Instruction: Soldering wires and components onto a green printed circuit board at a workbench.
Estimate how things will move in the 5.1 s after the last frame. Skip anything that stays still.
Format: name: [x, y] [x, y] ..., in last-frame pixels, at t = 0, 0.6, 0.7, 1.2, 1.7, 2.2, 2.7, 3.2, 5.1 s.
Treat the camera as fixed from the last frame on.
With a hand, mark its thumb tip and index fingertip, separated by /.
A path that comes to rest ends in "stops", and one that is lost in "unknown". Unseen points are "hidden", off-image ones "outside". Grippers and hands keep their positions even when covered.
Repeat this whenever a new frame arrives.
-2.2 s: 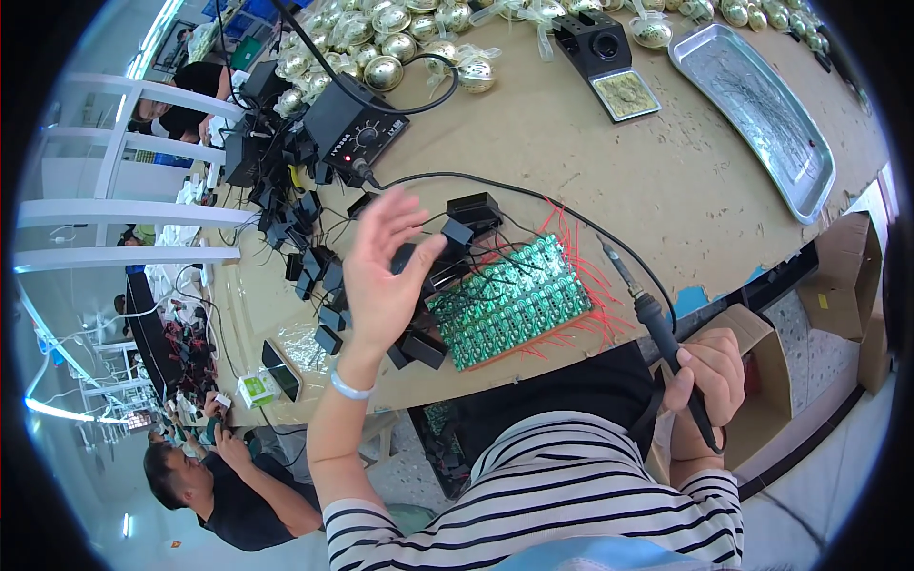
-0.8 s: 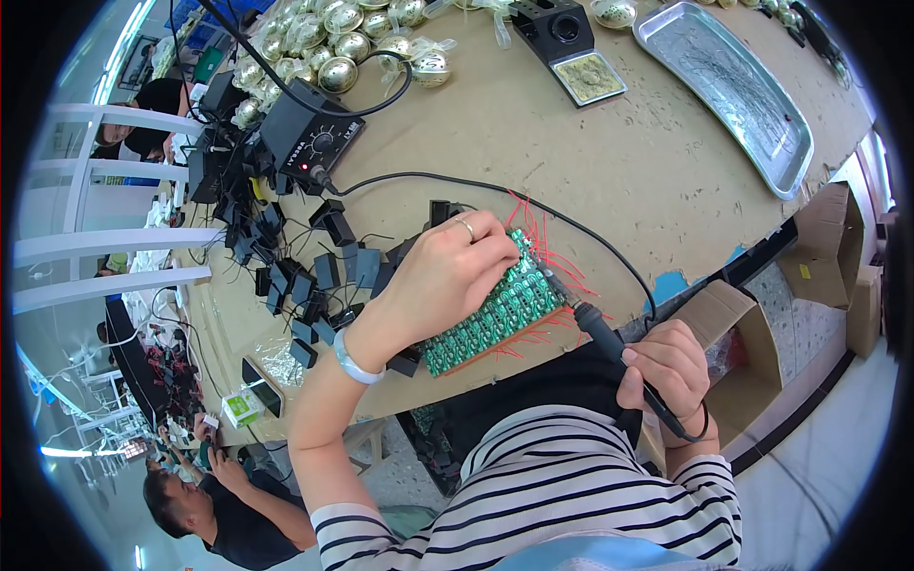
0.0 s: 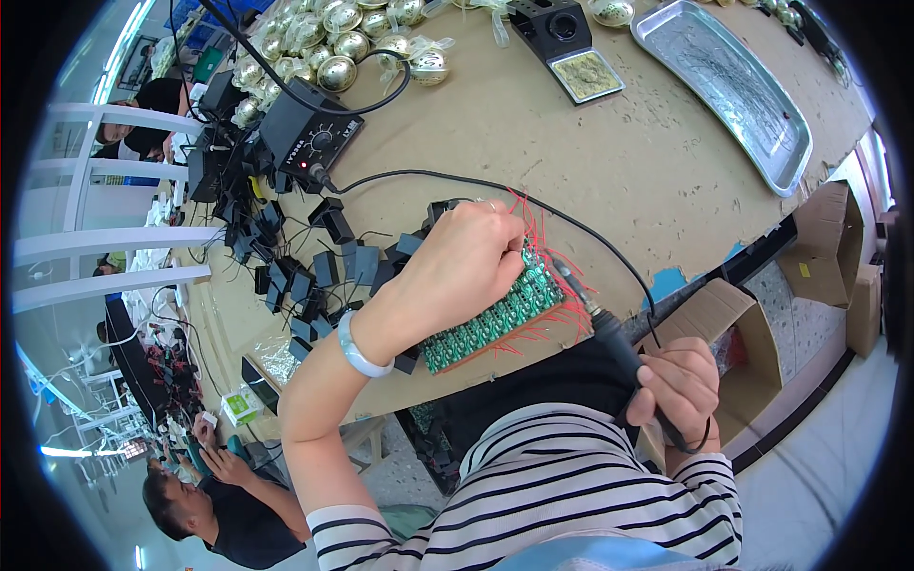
soldering iron: [611, 337] [612, 331] [619, 330] [585, 347] [547, 381] [543, 383] [515, 394] [504, 389] hidden
black plastic box with wires: [395, 356] [395, 356] [395, 356] [395, 356] [397, 351] hidden hidden hidden [373, 356]
left hand: [511, 254]/[509, 250] [499, 264]/[505, 246] [470, 270]/[480, 243] [358, 299]/[344, 279] [414, 367]/[393, 344] [388, 324]/[389, 286] [407, 359]/[405, 346] [419, 356]/[420, 345] [378, 361]/[376, 354]
right hand: [632, 380]/[638, 371] [640, 366]/[641, 358] [645, 368]/[649, 361] [614, 387]/[620, 377] [574, 416]/[579, 405] [573, 425]/[578, 413] [550, 420]/[548, 411] [537, 413]/[534, 406] unknown

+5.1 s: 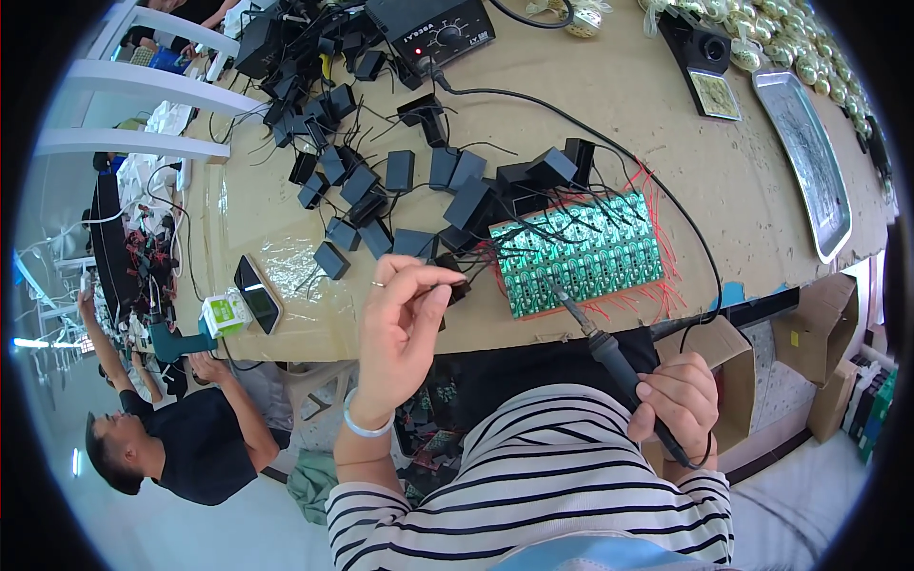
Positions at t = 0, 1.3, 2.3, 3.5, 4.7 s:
soldering iron: hidden [605, 359] [613, 363] [601, 377] [623, 369]
black plastic box with wires: [451, 283] [423, 300] hidden hidden [431, 323]
left hand: [451, 290]/[454, 281] [499, 298]/[497, 285] [495, 299]/[492, 286] [497, 321]/[498, 314] [503, 318]/[507, 316]

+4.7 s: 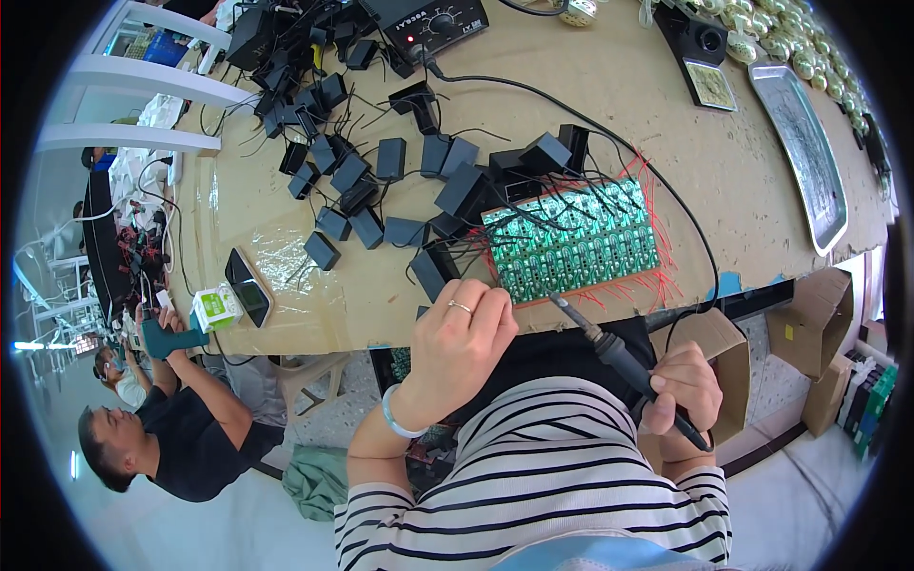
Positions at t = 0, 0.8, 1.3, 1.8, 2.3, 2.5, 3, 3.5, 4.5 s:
soldering iron: [620, 358] [620, 357] [615, 351] [595, 338] [601, 354] [625, 346] [621, 346] [624, 351] [613, 364]
black plastic box with wires: [406, 231] [406, 231] [425, 261] [437, 251] [436, 253] [438, 250] [434, 249] hidden hidden
black plastic box with wires: [424, 313] [453, 322] stops
left hand: [497, 307]/[501, 304] [413, 278]/[400, 252] [483, 284]/[503, 267] [503, 276]/[506, 268] [502, 277]/[502, 274] [505, 275]/[505, 272] [501, 280]/[505, 267] [445, 262]/[441, 253] [489, 296]/[508, 282]
right hand: [646, 393]/[654, 383] [647, 393]/[655, 383] [641, 383]/[650, 374] [624, 367]/[628, 362] [618, 397]/[629, 387] [639, 393]/[651, 381] [641, 393]/[652, 379] [649, 390]/[656, 380] [637, 401]/[645, 390]

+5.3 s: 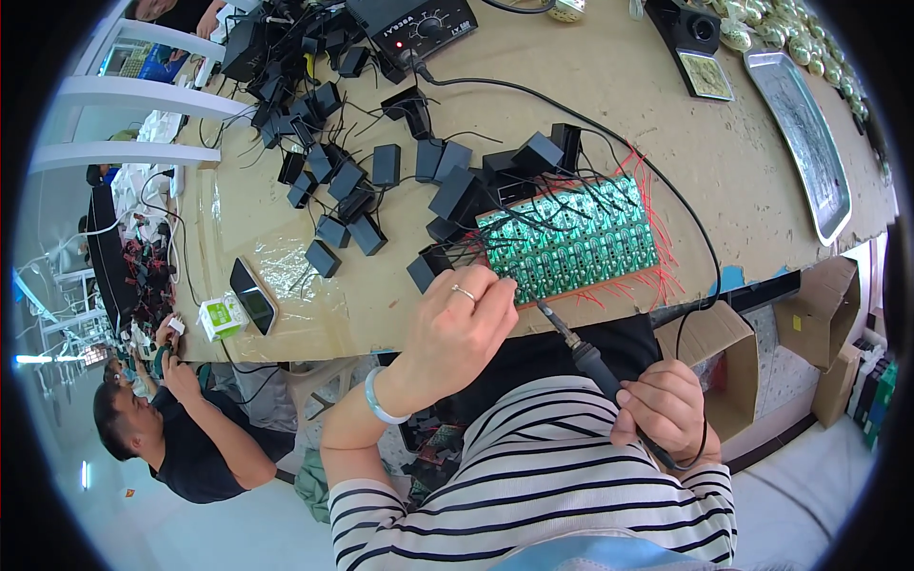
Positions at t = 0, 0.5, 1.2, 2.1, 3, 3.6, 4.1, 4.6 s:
soldering iron: [596, 368] [624, 361] [631, 359] [625, 360] [609, 344] [597, 342] [621, 354] [639, 353]
left hand: [503, 296]/[511, 285] [504, 298]/[512, 287] [443, 271]/[432, 248] [352, 216]/[349, 185] [510, 269]/[509, 262] [520, 268]/[513, 264] [516, 261]/[509, 260] [519, 264]/[526, 215]
right hand: [620, 402]/[625, 392] [645, 403]/[655, 390] [646, 400]/[660, 387] [648, 398]/[657, 389] [638, 374]/[640, 368] [622, 379]/[625, 374] [637, 402]/[648, 396] [655, 402]/[667, 388]

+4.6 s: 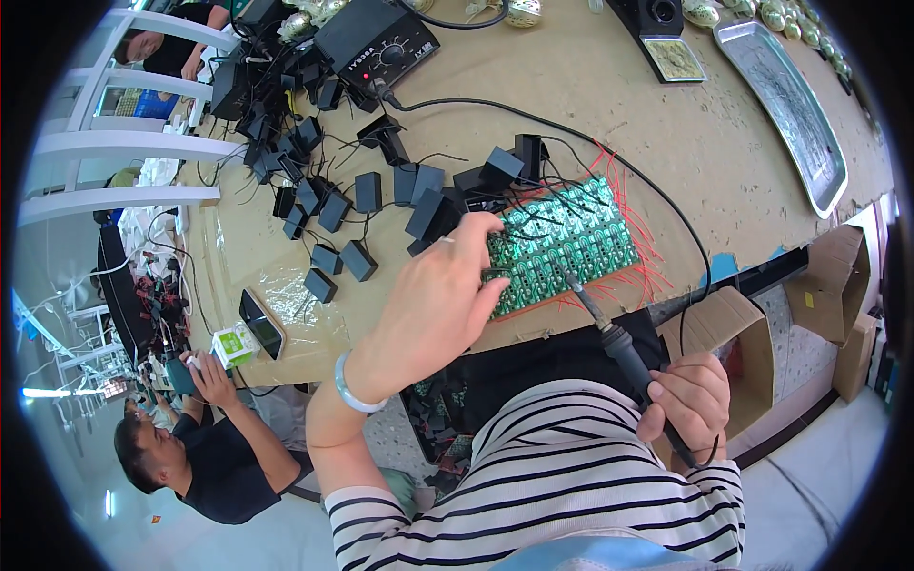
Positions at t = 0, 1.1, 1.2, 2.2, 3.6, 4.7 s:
soldering iron: [624, 354] [611, 369] [611, 369] [595, 365] [626, 354] [605, 339]
left hand: [497, 275]/[497, 228] [471, 320]/[518, 303] [467, 320]/[514, 302] [505, 302]/[507, 294] [299, 233]/[290, 225] [506, 270]/[513, 261]
right hand: [643, 402]/[655, 387] [635, 408]/[642, 396] [636, 408]/[642, 396] [623, 396]/[626, 389] [661, 400]/[666, 386] [634, 369]/[638, 363]

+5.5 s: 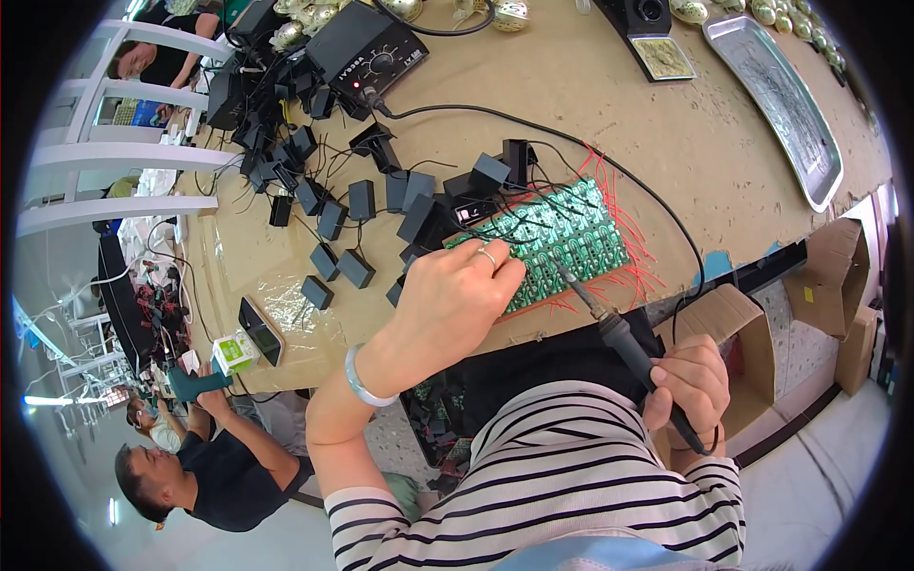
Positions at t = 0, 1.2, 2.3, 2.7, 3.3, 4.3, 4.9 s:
soldering iron: [623, 341] [581, 349] [610, 371] [605, 367] [596, 365] [628, 364] [637, 359]
left hand: [493, 287]/[495, 282] [497, 285]/[497, 280] [500, 319]/[515, 296] [499, 314]/[513, 292] [498, 309]/[515, 293] [498, 306]/[511, 292] [510, 305]/[506, 274]
right hand: [653, 384]/[658, 375] [602, 392]/[609, 383] [638, 410]/[645, 397] [632, 401]/[636, 392] [622, 400]/[626, 393] [646, 416]/[657, 398] [663, 410]/[669, 394]

